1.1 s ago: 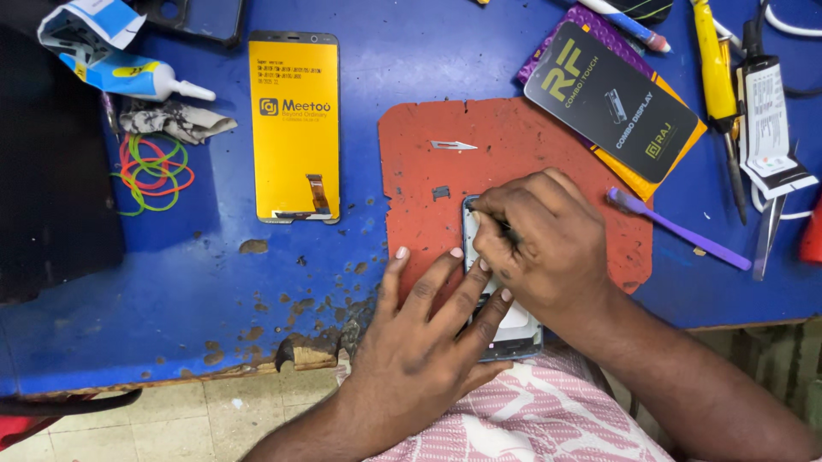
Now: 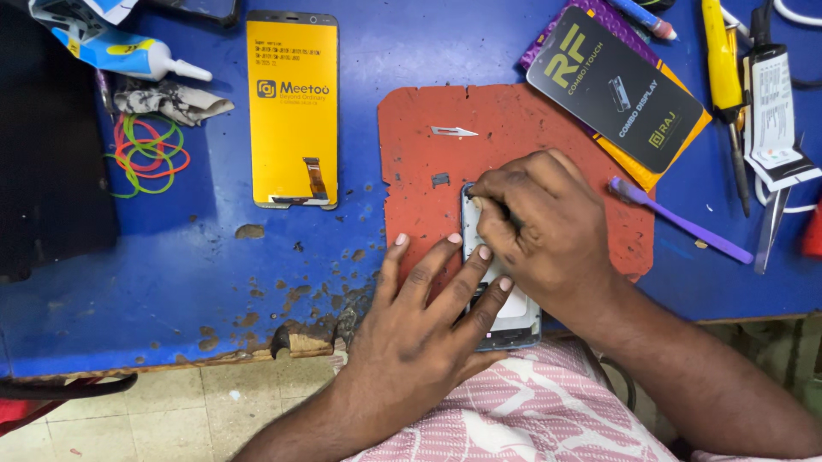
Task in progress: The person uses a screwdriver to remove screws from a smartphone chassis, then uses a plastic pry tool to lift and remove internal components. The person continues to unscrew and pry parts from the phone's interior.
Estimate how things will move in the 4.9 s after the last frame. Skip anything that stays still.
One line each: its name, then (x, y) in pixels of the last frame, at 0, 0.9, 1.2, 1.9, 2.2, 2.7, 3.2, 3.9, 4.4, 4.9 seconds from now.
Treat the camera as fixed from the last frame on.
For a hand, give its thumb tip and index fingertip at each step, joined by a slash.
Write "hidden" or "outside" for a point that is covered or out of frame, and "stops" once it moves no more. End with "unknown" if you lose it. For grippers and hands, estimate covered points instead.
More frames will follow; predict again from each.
smartphone chassis: (501, 266) (502, 266) (502, 263) (503, 247) (497, 205) (501, 198) (496, 201) (499, 206) (499, 204) (503, 234)
small thin pry tool: (478, 200) (479, 205) (477, 232) (479, 222) (471, 176) (472, 209) hidden hidden (590, 229) (616, 228)
left hand: (498, 362)/(500, 285) (495, 362)/(503, 285) (489, 362)/(498, 286) (494, 351)/(488, 299) (480, 303)/(455, 245) (471, 298)/(442, 236) (467, 297)/(442, 224) (460, 307)/(446, 221) (532, 294)/(477, 216) (449, 296)/(478, 218)
right hand: (487, 205)/(485, 191) (488, 208)/(485, 194) (484, 233)/(483, 220) (485, 229)/(487, 214) (480, 181)/(480, 166) (482, 213)/(480, 196) (471, 271)/(469, 253) (484, 307)/(460, 283) (600, 235)/(609, 226) (627, 241)/(634, 233)

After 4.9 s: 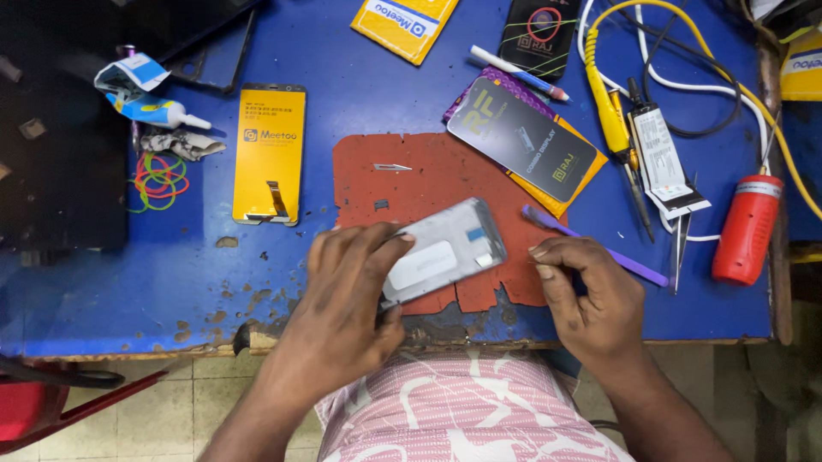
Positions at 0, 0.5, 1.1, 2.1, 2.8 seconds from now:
smartphone chassis: (432, 254) (445, 267) (442, 267) (448, 263) (442, 270)
left hand: (394, 311)/(405, 238) (413, 306)/(435, 240) (414, 308)/(436, 247) (421, 309)/(442, 245) (419, 307)/(424, 236)
right hand: (545, 262)/(548, 255) (640, 32)/(649, 17) (635, 25)/(638, 7) (601, 41)/(596, 23) (596, 67)/(588, 47)

